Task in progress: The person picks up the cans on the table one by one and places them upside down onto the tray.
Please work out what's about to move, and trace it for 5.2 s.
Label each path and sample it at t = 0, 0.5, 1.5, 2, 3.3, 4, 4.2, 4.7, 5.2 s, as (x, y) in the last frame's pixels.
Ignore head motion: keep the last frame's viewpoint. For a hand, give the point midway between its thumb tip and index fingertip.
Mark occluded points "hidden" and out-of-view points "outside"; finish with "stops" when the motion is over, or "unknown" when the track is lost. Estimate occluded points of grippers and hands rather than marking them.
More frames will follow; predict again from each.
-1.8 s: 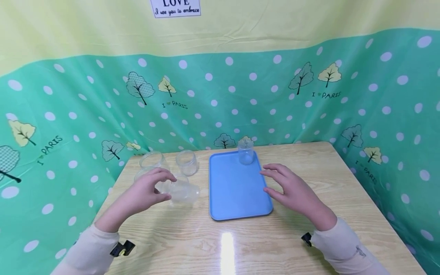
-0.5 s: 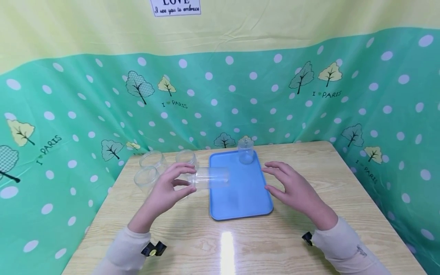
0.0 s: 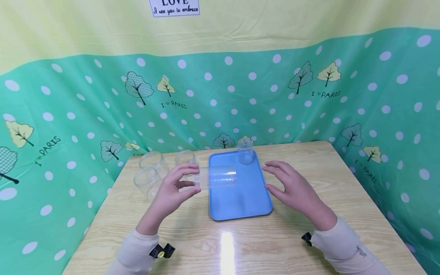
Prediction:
tall narrow clear plastic can: (217, 177) (221, 180) (228, 183) (232, 186) (235, 187) (234, 187) (235, 188) (239, 184) (242, 181)
left hand: (196, 182) (200, 184) (207, 187) (211, 190) stops
right hand: (263, 179) (261, 179) (257, 184) (252, 189) (251, 192) (251, 192) (251, 191) (256, 187) (260, 184)

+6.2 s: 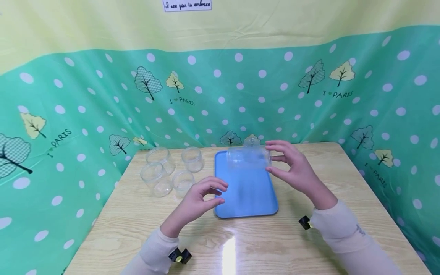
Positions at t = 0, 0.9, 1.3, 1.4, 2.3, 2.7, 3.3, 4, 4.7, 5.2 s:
tall narrow clear plastic can: (248, 158) (239, 144) (235, 142) (235, 141) (228, 142) (227, 144) (227, 148) stops
left hand: (222, 198) (228, 210) (228, 210) (228, 210) (227, 213) stops
right hand: (265, 160) (246, 140) (238, 139) (237, 138) (226, 139) (226, 142) (224, 144) stops

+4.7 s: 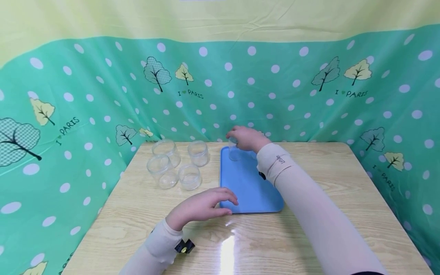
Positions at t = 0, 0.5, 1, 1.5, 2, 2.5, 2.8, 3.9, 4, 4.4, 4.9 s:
right hand: (229, 142) (229, 141) (229, 140) (228, 140) (227, 139) (225, 140) (225, 138) (229, 134) (231, 136) (236, 141) (240, 151)

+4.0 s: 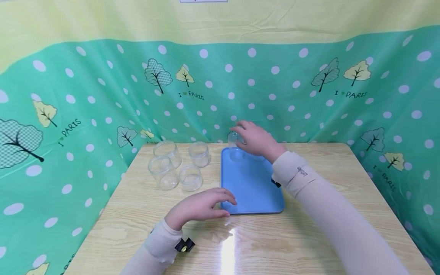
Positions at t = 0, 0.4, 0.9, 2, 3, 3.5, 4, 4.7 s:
left hand: (230, 212) (231, 212) (231, 210) (232, 209) (232, 207) (235, 211) (239, 213) (235, 214)
right hand: (231, 137) (236, 142) (240, 152) (251, 178) (255, 189) (257, 188) (260, 188) (260, 192)

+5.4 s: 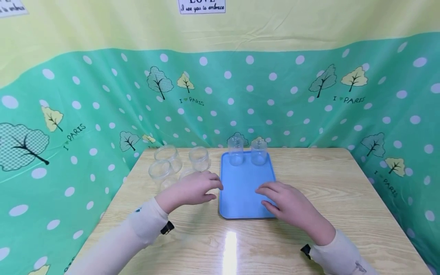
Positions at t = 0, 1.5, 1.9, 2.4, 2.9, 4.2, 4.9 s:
short wide clear plastic can: (190, 182) (190, 182) (192, 182) (192, 182) (193, 182) (197, 181) (201, 178)
left hand: (216, 195) (195, 183) (193, 184) (192, 185) (191, 185) (195, 181) (197, 179)

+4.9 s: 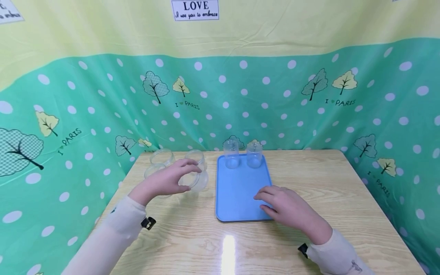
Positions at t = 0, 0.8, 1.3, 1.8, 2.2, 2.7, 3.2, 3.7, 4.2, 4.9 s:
short wide clear plastic can: (196, 180) (202, 180) (205, 181) (211, 184) (216, 186) (220, 188) (222, 189) (226, 190) (233, 194) (238, 198)
left hand: (192, 182) (196, 183) (199, 184) (205, 188) (208, 190) (213, 193) (214, 195) (217, 195) (224, 200) (228, 206)
right hand: (256, 206) (256, 204) (257, 204) (258, 203) (258, 201) (258, 200) (258, 197) (254, 193) (249, 196) (245, 202)

